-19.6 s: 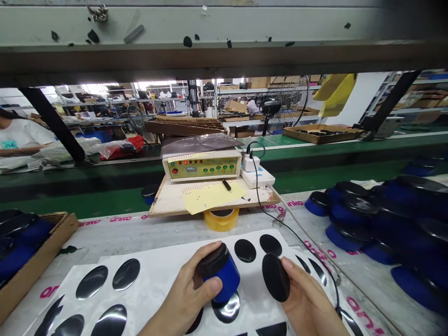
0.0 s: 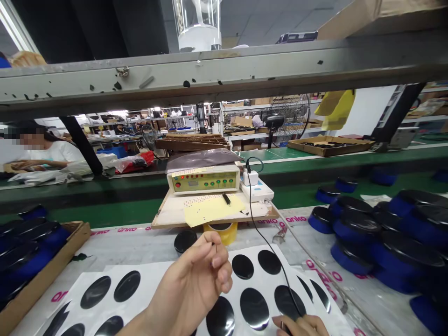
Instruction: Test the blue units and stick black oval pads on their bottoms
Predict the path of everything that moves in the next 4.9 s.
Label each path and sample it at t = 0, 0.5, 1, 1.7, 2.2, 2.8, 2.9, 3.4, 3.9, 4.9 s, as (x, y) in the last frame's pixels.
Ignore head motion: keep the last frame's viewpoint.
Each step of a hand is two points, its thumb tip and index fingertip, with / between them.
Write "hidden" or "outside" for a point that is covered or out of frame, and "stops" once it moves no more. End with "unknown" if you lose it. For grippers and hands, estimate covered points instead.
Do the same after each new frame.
black power cable: hidden hidden hidden (251, 206) (251, 207) (249, 200) (250, 200) (250, 204) (245, 205) (266, 226)
yellow tape roll: (221, 231) (221, 231) (221, 231) (219, 233) (219, 232) (212, 227) (212, 227) (220, 225) stops
left hand: (212, 243)/(216, 244) (223, 271)/(216, 253) (170, 224)/(168, 223) (225, 253)/(231, 248) (231, 240)/(232, 236) (236, 235)/(233, 229) (237, 233)/(234, 226) (216, 262)/(218, 243) (205, 273)/(200, 232) (209, 249)/(213, 240)

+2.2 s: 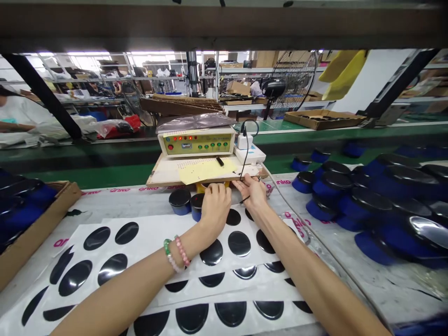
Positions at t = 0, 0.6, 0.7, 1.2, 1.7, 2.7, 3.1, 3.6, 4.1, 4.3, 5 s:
blue unit with black cap: (197, 206) (197, 206) (197, 206) (202, 206) (189, 181) stops
blue unit with black cap: hidden hidden hidden hidden hidden (277, 138) (235, 197) (216, 200) (218, 200) (218, 202) (219, 189)
black power cable: (243, 169) (241, 163) (242, 163) (242, 166) (239, 162) (256, 184) (236, 154) (238, 163) (240, 165) (242, 167) (237, 168)
yellow tape roll: (212, 189) (205, 185) (205, 185) (214, 179) stops
left hand: (223, 196)/(223, 193) (227, 192)/(225, 188) (228, 191)/(226, 186) (208, 213)/(211, 198) (198, 222)/(194, 191) (204, 195)/(207, 191) (244, 200)/(233, 169) (202, 163)/(232, 178) (234, 213)/(222, 179) (242, 213)/(222, 177) (218, 202)/(228, 178)
right hand: (248, 168)/(245, 168) (248, 165)/(245, 165) (248, 165)/(245, 165) (241, 168)/(238, 168) (218, 199)/(230, 194) (269, 142)/(277, 142) (268, 184)/(263, 190) (241, 192)/(242, 214) (241, 203)/(252, 227) (233, 209)/(243, 230) (239, 205)/(230, 203)

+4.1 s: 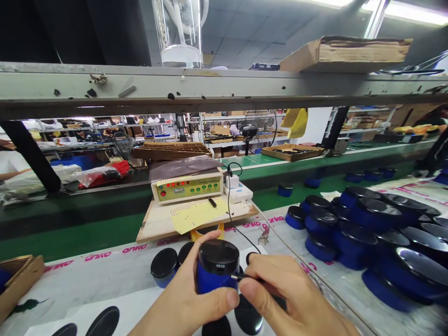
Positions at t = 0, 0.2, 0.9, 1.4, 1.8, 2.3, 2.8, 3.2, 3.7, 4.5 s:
blue unit with black cap: (218, 268) (218, 269) (217, 256) (215, 257) (205, 241) (219, 256) (213, 257) (215, 248) stops
blue unit with black cap: hidden hidden hidden hidden hidden (324, 223) (323, 225) (235, 292) (222, 283) (233, 277)
black power cable: (234, 227) (236, 227) (232, 222) (231, 223) (245, 218) (252, 232) (265, 230) (220, 221) (241, 228) (238, 224)
left hand: (237, 289)/(218, 236) (245, 286)/(218, 234) (218, 270)/(225, 245) (209, 272)/(230, 255) (203, 244)/(200, 213) (214, 256)/(221, 237) (219, 263)/(224, 252) (217, 242)/(245, 253) (222, 263)/(227, 255) (227, 292)/(252, 300)
right hand: (243, 277)/(258, 304) (236, 285)/(250, 309) (239, 268)/(230, 267) (234, 274)/(233, 283) (267, 235)/(262, 239) (286, 206)/(291, 201) (309, 222)/(317, 213) (245, 335)/(240, 258) (249, 296)/(259, 315) (252, 296)/(246, 300)

